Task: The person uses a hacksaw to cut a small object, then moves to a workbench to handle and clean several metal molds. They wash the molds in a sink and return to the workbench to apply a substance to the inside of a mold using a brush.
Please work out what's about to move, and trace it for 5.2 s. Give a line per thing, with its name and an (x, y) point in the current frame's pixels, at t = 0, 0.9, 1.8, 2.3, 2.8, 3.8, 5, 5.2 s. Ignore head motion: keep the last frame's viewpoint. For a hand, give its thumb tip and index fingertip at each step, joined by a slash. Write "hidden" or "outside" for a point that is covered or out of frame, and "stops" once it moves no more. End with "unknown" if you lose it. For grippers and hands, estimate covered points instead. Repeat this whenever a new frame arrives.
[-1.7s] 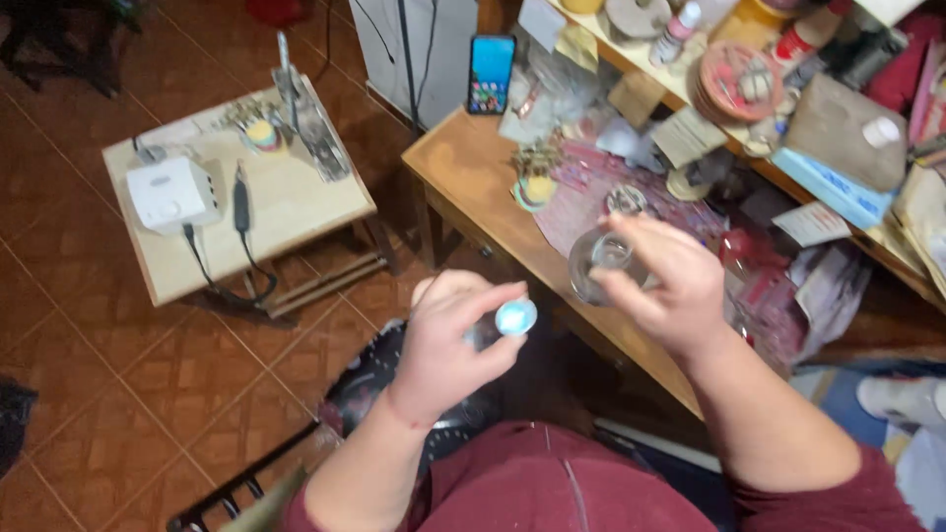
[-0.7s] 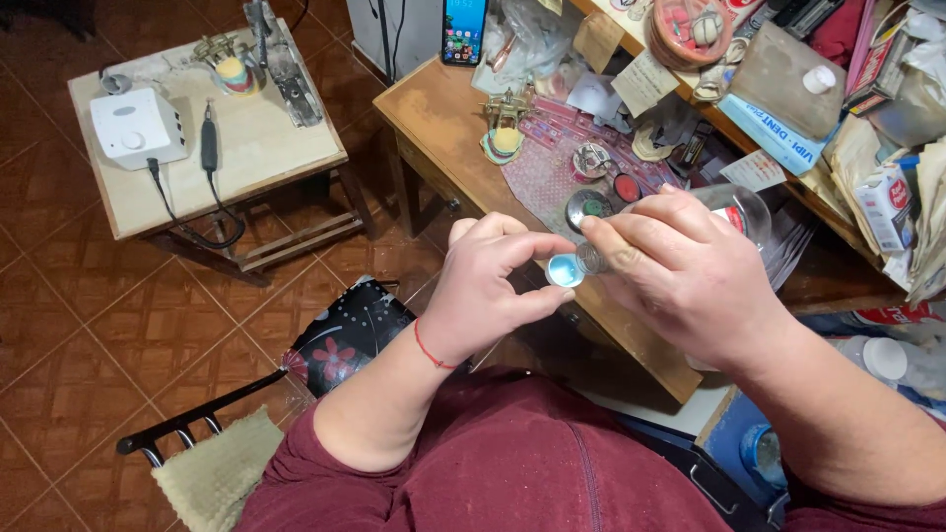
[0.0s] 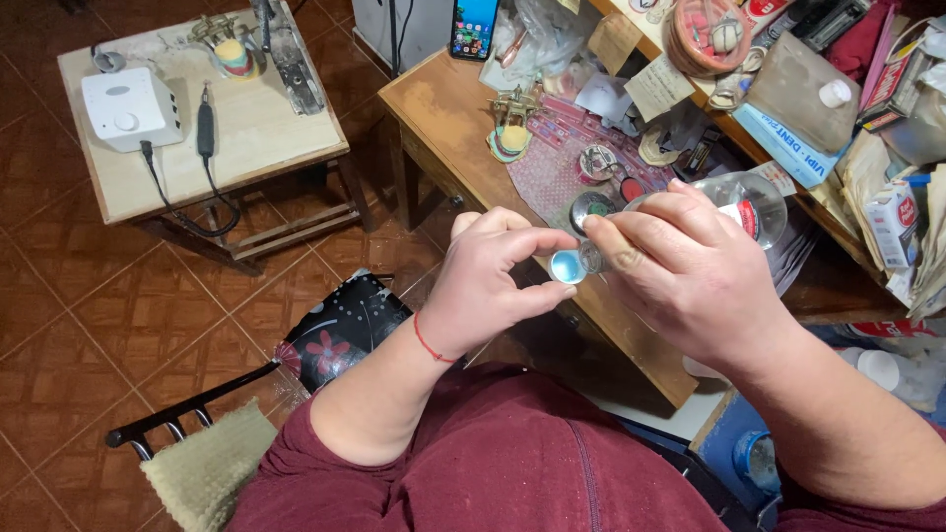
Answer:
small blue and white bottle cap: (568, 266) (449, 263) (256, 370) (303, 339) (391, 376) (367, 444) (562, 467) (580, 469)
clear plastic bottle with red label: (701, 223) (561, 153) outside hidden hidden hidden hidden hidden
wooden desk drawer: hidden hidden hidden (562, 316) (542, 334) (533, 338) hidden hidden
left hand: (566, 292)/(568, 248) (451, 289)/(447, 246) (262, 379)/(247, 346) (305, 347)/(306, 307) (400, 388)/(419, 353) (380, 463)/(390, 425) unknown
right hand: (614, 265)/(590, 222) (561, 103)/(576, 65) outside (511, 329)/(518, 324) (506, 370)/(526, 337) (493, 330)/(490, 331) outside outside

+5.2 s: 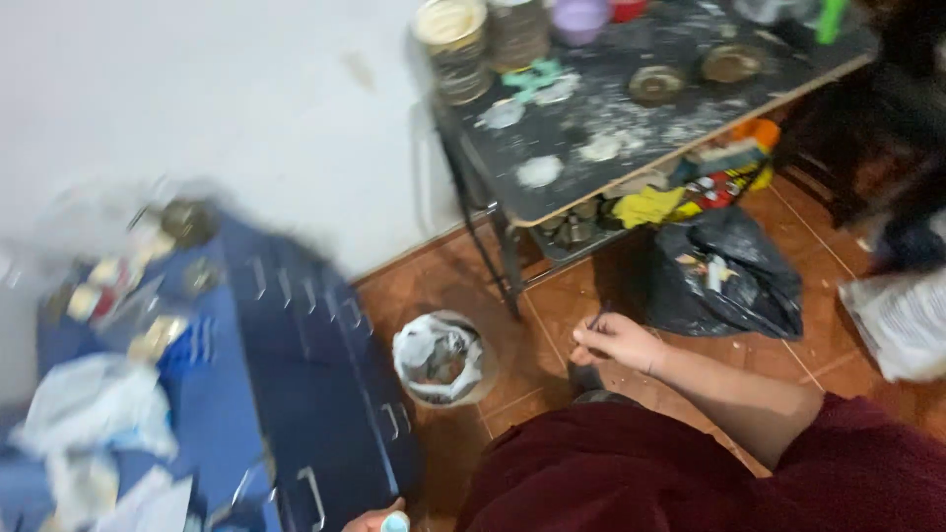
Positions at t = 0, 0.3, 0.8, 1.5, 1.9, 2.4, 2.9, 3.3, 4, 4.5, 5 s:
small blue and white bottle cap: (395, 523) (463, 360) (568, 122) (579, 124) stops
blue-handled paintbrush: (596, 319) (703, 257) (672, 34) (699, 44) (652, 87) (631, 99) (619, 98) (624, 68) (641, 101) (631, 115) (640, 71)
brass dental flask mold: (655, 86) (655, 86) (636, 76) (642, 110) (542, 134) (540, 135) (540, 139) (559, 140) (571, 150) (571, 152) (542, 140)
left hand: (372, 495)/(400, 488) (480, 359)/(468, 341) (585, 119)/(579, 101) (653, 105)/(623, 66) (522, 88)/(556, 82) (500, 91)/(551, 83) (501, 94)/(548, 85) (519, 90)/(569, 87) (539, 97)/(584, 107) (541, 97)/(579, 109) (514, 92)/(556, 99)
right hand: (576, 332)/(574, 345) (676, 256)/(659, 263) (661, 81)/(654, 25) (670, 99)/(673, 27) (640, 81)/(629, 76) (616, 95)/(614, 96) (605, 98)/(600, 92) (626, 56)/(615, 66) (611, 87)/(604, 95) (610, 95)/(606, 104) (624, 73)/(619, 73)

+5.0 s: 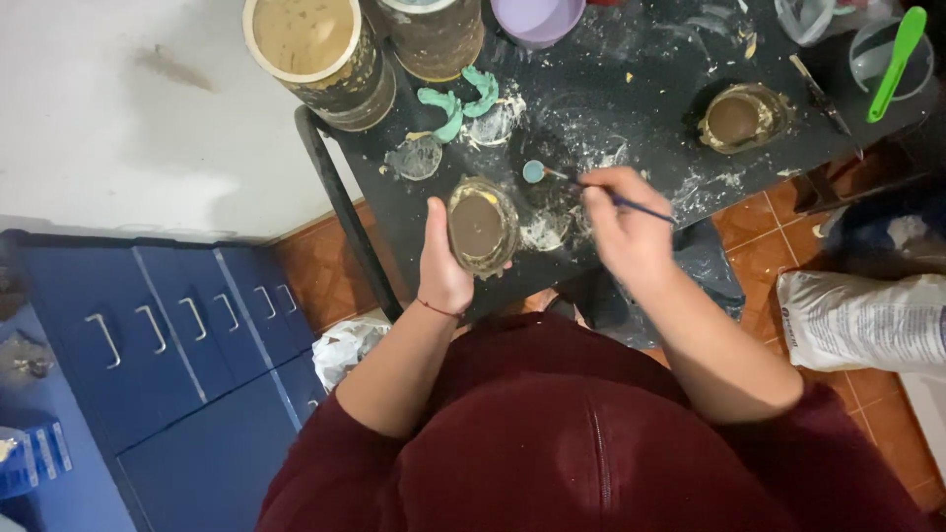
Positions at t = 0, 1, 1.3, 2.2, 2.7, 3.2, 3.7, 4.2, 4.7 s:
blue-handled paintbrush: (609, 197) (561, 247) (553, 275) (560, 190) (619, 211) (558, 229) (582, 256) (563, 235) (573, 258)
brass dental flask mold: (480, 226) (498, 237) (499, 236) (466, 221) (478, 220) (494, 222) (486, 216) (498, 230) (494, 228)
left hand: (432, 201)/(494, 201) (450, 205)/(513, 210) (452, 206)/(510, 207) (414, 202)/(472, 189) (425, 196)/(488, 170) (448, 201)/(500, 176) (436, 192)/(491, 169) (452, 192)/(521, 187) (449, 196)/(510, 191)
right hand: (587, 197)/(579, 192) (535, 250)/(526, 237) (530, 266)/(518, 252) (547, 186)/(541, 180) (573, 204)/(564, 211) (531, 238)/(525, 245) (543, 244)/(536, 242) (527, 241)/(522, 228) (541, 252)/(531, 246)

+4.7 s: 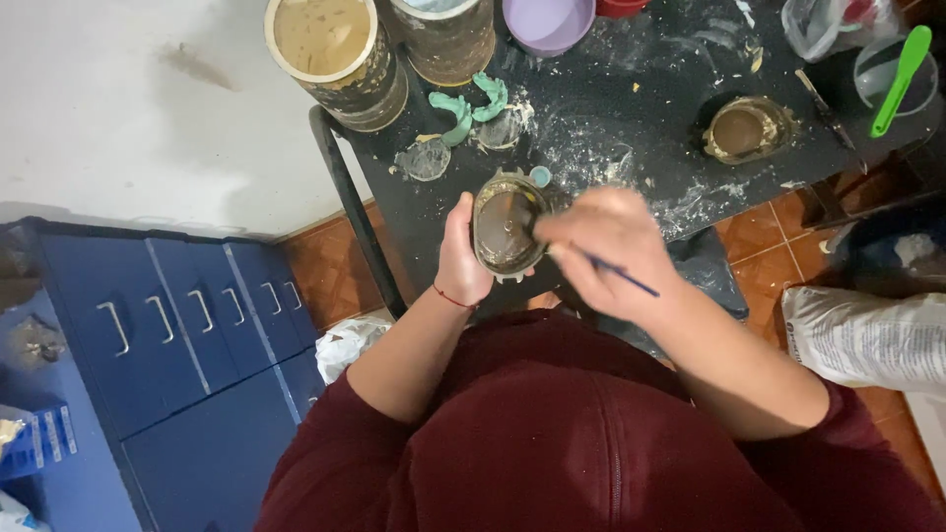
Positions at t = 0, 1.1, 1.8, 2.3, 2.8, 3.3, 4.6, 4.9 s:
blue-handled paintbrush: (588, 256) (584, 191) (594, 248) (611, 239) (619, 197) (526, 251) (569, 213) (570, 226)
brass dental flask mold: (508, 226) (480, 203) (502, 211) (504, 219) (498, 214) (511, 277) (497, 218) (497, 217)
left hand: (464, 193)/(526, 190) (484, 234)/(459, 164) (520, 260)/(485, 166) (529, 256)/(490, 181) (533, 247)/(473, 182) (493, 240)/(527, 220) (483, 237)/(484, 187) (484, 239)/(482, 188)
right hand: (555, 249)/(546, 243) (569, 189)/(566, 182) (555, 231)/(549, 230) (572, 224)/(565, 227) (578, 231)/(579, 205) (536, 318)/(520, 276) (554, 203)/(545, 198) (541, 222)/(539, 222)

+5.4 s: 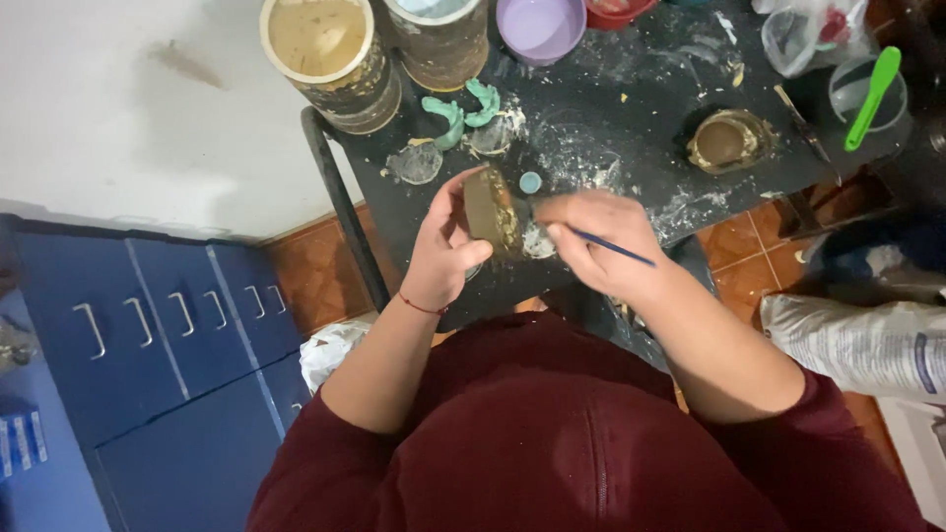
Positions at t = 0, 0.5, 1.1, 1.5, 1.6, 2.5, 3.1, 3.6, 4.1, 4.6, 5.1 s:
blue-handled paintbrush: (582, 233) (585, 236) (608, 222) (625, 208) (596, 216) (586, 195) (578, 195) (597, 240) (605, 236) (641, 221) (614, 160)
brass dental flask mold: (492, 214) (501, 215) (506, 224) (503, 222) (506, 225) (467, 226) (478, 226) (485, 230) (494, 226) (497, 210) (601, 173)
left hand: (491, 248)/(481, 175) (506, 265)/(478, 173) (521, 265)/(490, 193) (518, 261)/(483, 203) (519, 262)/(487, 207) (438, 233)/(462, 186) (448, 220)/(472, 191) (466, 218)/(480, 197) (479, 227)/(485, 193) (488, 236)/(483, 173) (536, 265)/(529, 204)
right hand: (552, 230)/(546, 228) (557, 221)/(555, 226) (575, 218)/(569, 218) (599, 198)/(578, 200) (563, 217)/(569, 191) (570, 192)/(562, 175) (564, 193)/(555, 185) (547, 226)/(547, 239) (554, 229)/(554, 240) (611, 214)/(597, 215) (598, 214)/(603, 162)

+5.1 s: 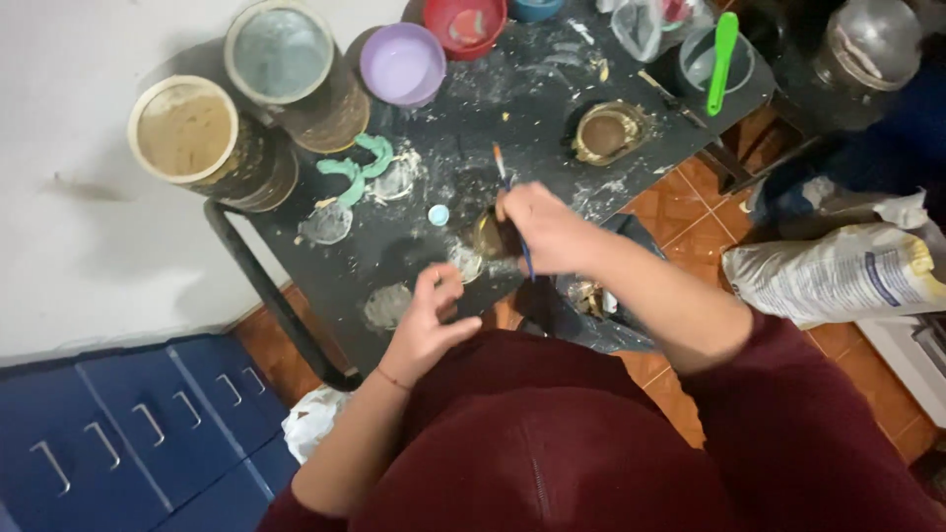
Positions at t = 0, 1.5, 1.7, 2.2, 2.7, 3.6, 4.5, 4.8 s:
blue-handled paintbrush: (514, 211) (494, 233) (492, 234) (497, 250) (508, 246) (486, 327) (478, 260) (485, 258)
brass dental flask mold with plaster residue: (610, 132) (384, 313) (373, 316) (407, 298) (422, 294) (445, 294) (415, 295) (418, 297)
left hand: (477, 329)/(454, 273) (331, 334)/(379, 273) (306, 328)/(369, 279) (342, 299)/(398, 266) (358, 291)/(411, 262) (388, 281)/(437, 266) (354, 294)/(402, 268) (356, 296)/(407, 269)
right hand: (519, 262)/(504, 218) (469, 242)/(452, 218) (478, 234)/(473, 229) (479, 252)/(474, 245) (480, 255)/(472, 260) (456, 327)/(457, 325) (464, 259)/(460, 252) (464, 258)/(458, 250)

